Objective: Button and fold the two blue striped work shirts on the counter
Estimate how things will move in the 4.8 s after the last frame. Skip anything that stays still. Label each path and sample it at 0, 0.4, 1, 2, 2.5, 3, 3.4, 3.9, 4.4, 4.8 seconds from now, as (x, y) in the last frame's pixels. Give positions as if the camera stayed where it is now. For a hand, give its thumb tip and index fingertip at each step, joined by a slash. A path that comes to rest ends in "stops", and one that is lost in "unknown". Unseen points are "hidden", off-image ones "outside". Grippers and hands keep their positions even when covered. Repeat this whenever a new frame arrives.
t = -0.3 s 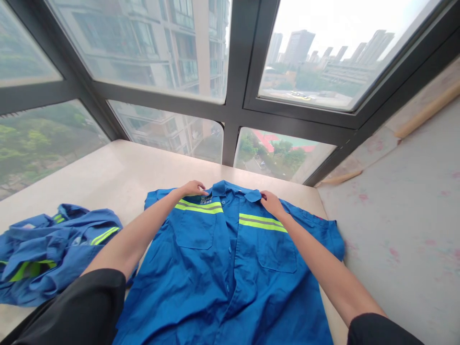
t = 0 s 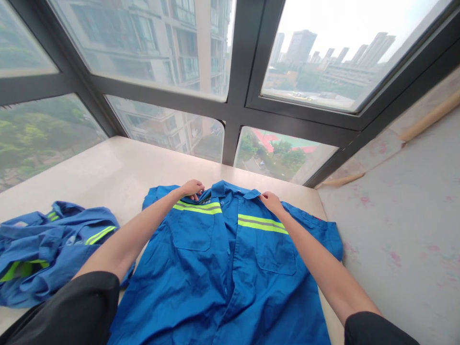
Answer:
blue work shirt with yellow stripes: (231, 261) (232, 259) (230, 255) (230, 255) (230, 254) (229, 267) (227, 275) (225, 268) (223, 282) (221, 301)
left hand: (207, 191)/(205, 192) (203, 193)/(204, 194) (198, 180)/(196, 182) (224, 200)/(226, 201) (227, 185)/(226, 184) (232, 237)/(236, 229) (229, 308)/(227, 284) (230, 339)/(221, 299) outside/(216, 317) outside
right hand: (259, 194)/(260, 199) (263, 195)/(260, 195) (261, 191)/(258, 190) (262, 194)/(258, 190) (261, 196)/(258, 190) (258, 211)/(256, 196) (235, 262)/(237, 241) (235, 253)/(237, 233) (236, 312)/(234, 284) (232, 339)/(226, 305)

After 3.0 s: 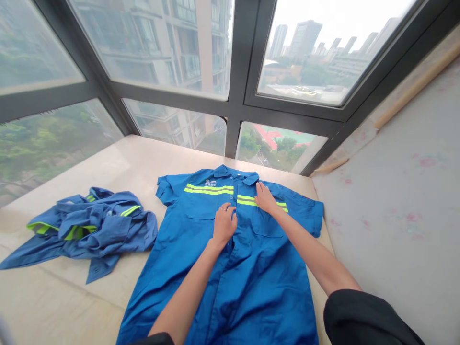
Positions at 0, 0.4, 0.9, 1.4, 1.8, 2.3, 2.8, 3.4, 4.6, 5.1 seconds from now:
blue work shirt with yellow stripes: (231, 240) (230, 243) (229, 238) (226, 246) (225, 256) (223, 265) (222, 270) (221, 264) (220, 274) (222, 280)
left hand: (234, 214)/(237, 208) (232, 264)/(230, 248) (233, 284)/(225, 259) (220, 294)/(222, 271) (199, 336)/(201, 333) outside outside outside outside outside
right hand: (257, 196)/(255, 183) (237, 234)/(238, 219) (237, 228)/(238, 213) (237, 269)/(236, 250) (234, 284)/(229, 261) (218, 342)/(216, 339) outside outside outside outside

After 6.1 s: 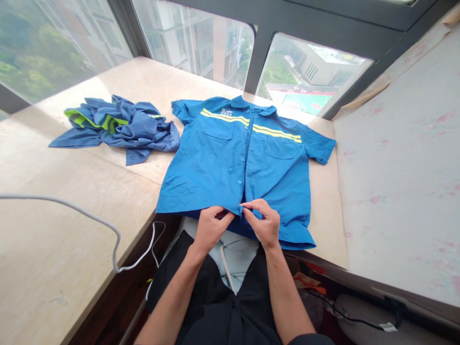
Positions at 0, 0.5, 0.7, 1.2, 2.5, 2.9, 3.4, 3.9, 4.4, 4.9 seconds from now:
left hand: (236, 210)/(236, 215) (234, 206)/(237, 209) (237, 205)/(240, 205) (235, 206)/(238, 206) (233, 209)/(236, 212) (233, 208)/(236, 210) (234, 208)/(234, 215) (236, 208)/(239, 211) stops
right hand: (244, 208)/(241, 207) (241, 207)/(236, 201) (244, 203)/(237, 198) (244, 200)/(238, 196) (239, 207)/(237, 203) (242, 202)/(240, 201) (240, 208)/(234, 203) (242, 207)/(235, 200) (243, 207)/(238, 202) (240, 203)/(242, 203)

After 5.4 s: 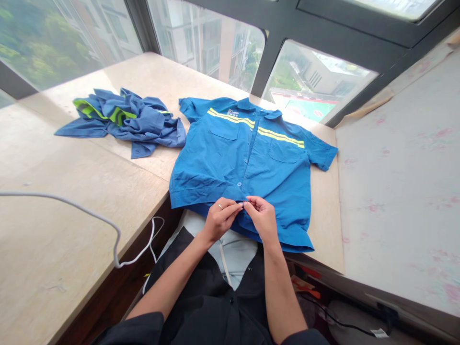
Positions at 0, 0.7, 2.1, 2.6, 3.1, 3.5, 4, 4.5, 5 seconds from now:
left hand: (239, 210)/(244, 207) (237, 206)/(237, 206) (207, 203)/(212, 205) (189, 199)/(186, 209) (198, 210)/(198, 213) (203, 214)/(199, 220) (220, 226)/(219, 243) (239, 208)/(241, 199) (240, 195)/(240, 189)
right hand: (244, 202)/(243, 199) (242, 201)/(241, 200) (259, 218)/(258, 204) (261, 218)/(260, 205) (265, 229)/(258, 225) (277, 243)/(272, 240) (258, 210)/(248, 200) (248, 184)/(241, 187) (248, 188)/(240, 189)

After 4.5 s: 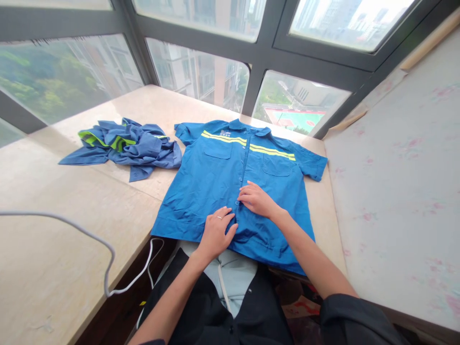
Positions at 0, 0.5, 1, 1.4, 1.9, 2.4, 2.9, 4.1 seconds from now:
left hand: (235, 225)/(237, 216) (236, 211)/(235, 206) (238, 205)/(238, 206) (239, 206)/(239, 204) (234, 203)/(237, 205) stops

